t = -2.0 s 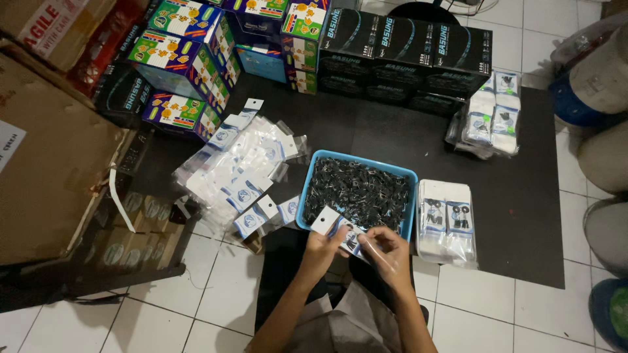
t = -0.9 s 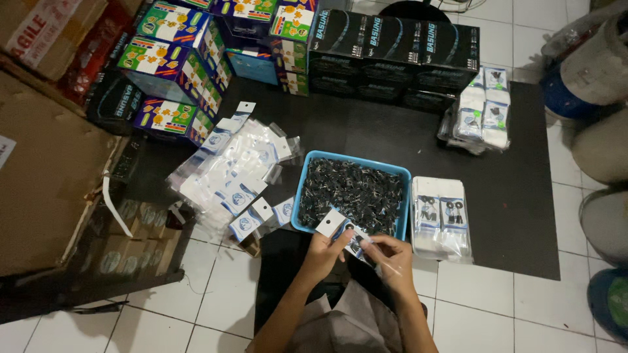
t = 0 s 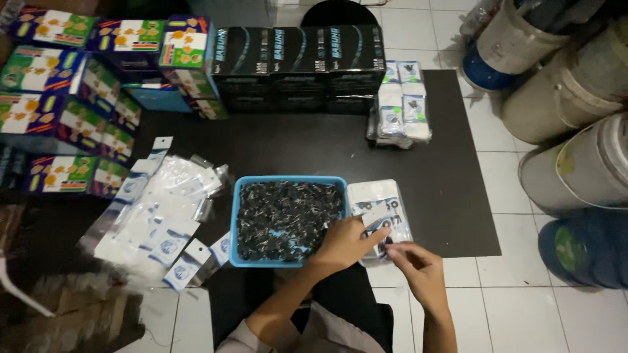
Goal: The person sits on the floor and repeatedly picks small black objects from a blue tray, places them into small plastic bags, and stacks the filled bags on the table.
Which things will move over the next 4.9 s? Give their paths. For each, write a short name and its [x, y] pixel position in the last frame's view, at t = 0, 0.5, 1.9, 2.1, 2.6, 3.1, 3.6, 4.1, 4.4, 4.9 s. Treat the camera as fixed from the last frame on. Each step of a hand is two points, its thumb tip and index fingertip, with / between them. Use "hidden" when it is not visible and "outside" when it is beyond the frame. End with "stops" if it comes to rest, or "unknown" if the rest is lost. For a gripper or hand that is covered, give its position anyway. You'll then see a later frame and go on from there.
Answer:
clear plastic bag with white and blue header card: [380, 227] [371, 221] [368, 223] stops
clear plastic bag with white and blue header card: [221, 250] [221, 250] [221, 250] [221, 250] [221, 250] [221, 250] [184, 275] [268, 259] [269, 255] [270, 285]
left hand: [388, 229]/[375, 234] [362, 222]/[358, 198] [364, 222]/[377, 205] [369, 224]/[379, 206] [331, 249]/[335, 230] [230, 279]/[225, 258] [191, 283]/[187, 280] [237, 257]/[245, 253] [268, 277]/[266, 238] [282, 274]/[287, 247]
right hand: [390, 253]/[387, 248] [374, 231]/[381, 214] [387, 226]/[385, 208] [388, 228]/[387, 212] [354, 247]/[349, 240] [261, 275]/[251, 267] [250, 278]/[245, 263] [289, 260]/[304, 241] [291, 257]/[306, 248] [281, 280]/[280, 266]

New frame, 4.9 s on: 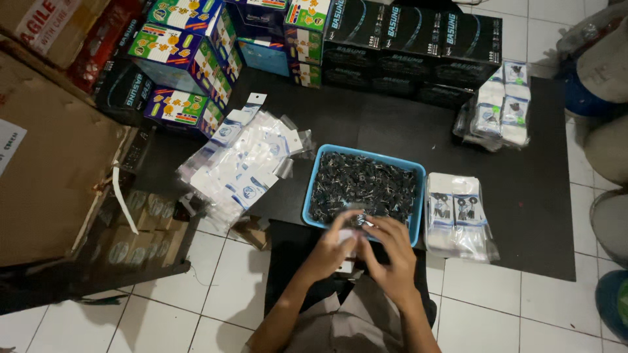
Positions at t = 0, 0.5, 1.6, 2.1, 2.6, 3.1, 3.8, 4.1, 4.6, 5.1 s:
clear plastic bag with white and blue header card: [349, 242] [354, 241] [353, 248] [355, 211] [344, 218] [334, 219] [318, 214] [317, 214] [323, 212] [325, 214]
small black ringed part: hidden hidden hidden hidden hidden hidden hidden [367, 212] [368, 226] [367, 231]
left hand: [357, 237]/[363, 215] [360, 246]/[371, 221] [351, 247]/[368, 229] [359, 244]/[358, 202] [343, 231]/[351, 200] [334, 222]/[331, 193] [315, 217]/[306, 192] [315, 217]/[304, 193] [319, 220]/[310, 191] [325, 225]/[314, 193]
right hand: [361, 241]/[364, 227] [361, 243]/[363, 231] [355, 260]/[351, 249] [359, 253]/[359, 223] [350, 261]/[346, 232] [352, 264]/[345, 236] [362, 223]/[353, 212] [362, 216]/[362, 214] [370, 226]/[366, 225] [371, 237]/[367, 220]

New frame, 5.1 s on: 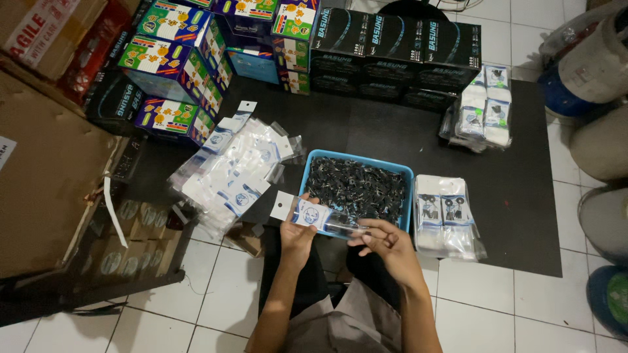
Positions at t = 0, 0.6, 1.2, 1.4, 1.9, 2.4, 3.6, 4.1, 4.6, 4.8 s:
clear plastic bag with white and blue header card: [317, 216] [327, 224] [332, 229] [332, 229] [339, 230] [342, 228] [349, 231] [346, 236] [326, 224] [326, 225]
small black ringed part: [359, 231] [349, 230] [347, 234] [348, 235] [335, 234] [340, 230] [350, 234] [346, 239] [324, 227] [325, 229]
left hand: [317, 227]/[306, 196] [337, 231]/[314, 195] [335, 225]/[320, 206] [335, 225]/[322, 207] [327, 221]/[326, 204] [337, 230]/[337, 211] [344, 226]/[346, 222] [346, 234]/[346, 225] [322, 220]/[317, 221] [323, 224]/[318, 223]
right hand: [363, 238]/[359, 221] [354, 236]/[358, 234] [347, 244]/[348, 242] [355, 243]/[354, 237] [352, 242]/[354, 238] [355, 239]/[359, 236] [354, 235]/[363, 218] [351, 240]/[359, 224] [368, 224]/[370, 210] [368, 225]/[368, 222]

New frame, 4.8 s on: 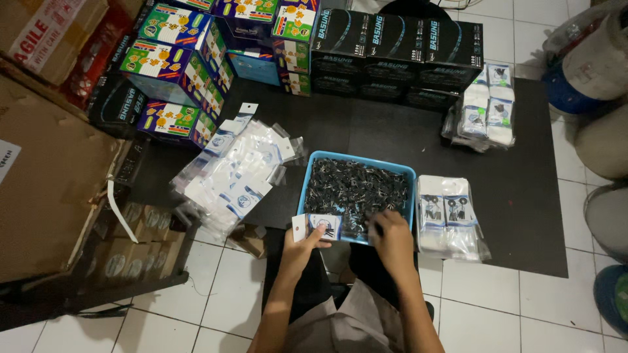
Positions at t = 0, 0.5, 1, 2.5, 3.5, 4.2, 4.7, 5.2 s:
clear plastic bag with white and blue header card: [328, 227] [327, 227] [329, 227] [339, 230] [344, 235] stops
small black ringed part: [327, 231] [324, 231] [327, 231] [337, 234] [346, 241] stops
small black ringed part: hidden [385, 216] [377, 228] [356, 228] [348, 231] stops
left hand: [325, 226]/[320, 225] [322, 226]/[317, 223] [324, 225]/[319, 219] [333, 230]/[328, 226] [346, 237]/[337, 242] [342, 230]/[332, 242] stops
right hand: [371, 227]/[370, 224] [383, 218]/[385, 215] [386, 221]/[384, 217] [372, 234]/[393, 225] [355, 241]/[360, 227] [359, 238]/[361, 224] [357, 240]/[360, 230] [360, 238]/[360, 230]

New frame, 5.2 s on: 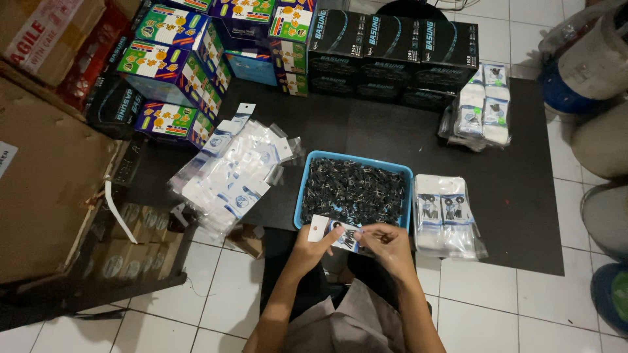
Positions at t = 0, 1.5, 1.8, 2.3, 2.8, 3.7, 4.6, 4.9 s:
clear plastic bag with white and blue header card: [345, 236] [401, 252] [446, 219] [455, 210] [457, 206] [456, 209] [459, 210] [462, 210]
left hand: [340, 229]/[329, 244] [397, 236]/[387, 241] [424, 215]/[419, 188] [430, 220]/[435, 207] [438, 207]/[446, 195] [433, 212]/[443, 194] [426, 216]/[437, 196] [427, 210]/[441, 202]
right hand: [358, 237]/[358, 228] [416, 260]/[408, 251] [455, 233]/[454, 227] [454, 213]/[457, 210] [442, 216]/[454, 208] [439, 224]/[455, 211] [428, 227]/[434, 211] [447, 227]/[446, 211]

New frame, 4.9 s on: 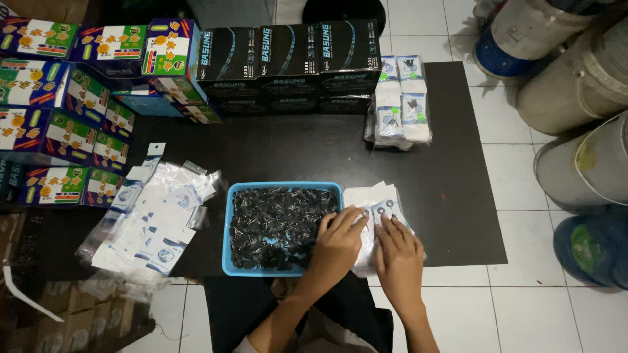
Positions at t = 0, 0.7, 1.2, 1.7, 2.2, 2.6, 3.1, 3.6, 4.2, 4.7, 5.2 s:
clear plastic bag with white and blue header card: hidden hidden [158, 257] [158, 257] [158, 257] [171, 251] [169, 282] [219, 271] [254, 275] [258, 278] [259, 278]
left hand: [356, 229]/[367, 218] [362, 228]/[368, 215] [361, 228]/[366, 208] [306, 281]/[312, 275] [186, 283]/[189, 273] [186, 254]/[165, 240] [173, 272]/[187, 264] [197, 267]/[221, 262] [239, 265]/[256, 263] [239, 275]/[257, 266] [240, 271]/[255, 267]
right hand: [379, 243]/[375, 226] [383, 237]/[377, 219] [384, 234]/[376, 218] [344, 262]/[337, 258] [237, 295]/[228, 292] [213, 280]/[201, 277] [212, 280]/[205, 272] [266, 281]/[265, 289] [298, 282]/[297, 288] [292, 291]/[285, 287] [303, 281]/[301, 285]

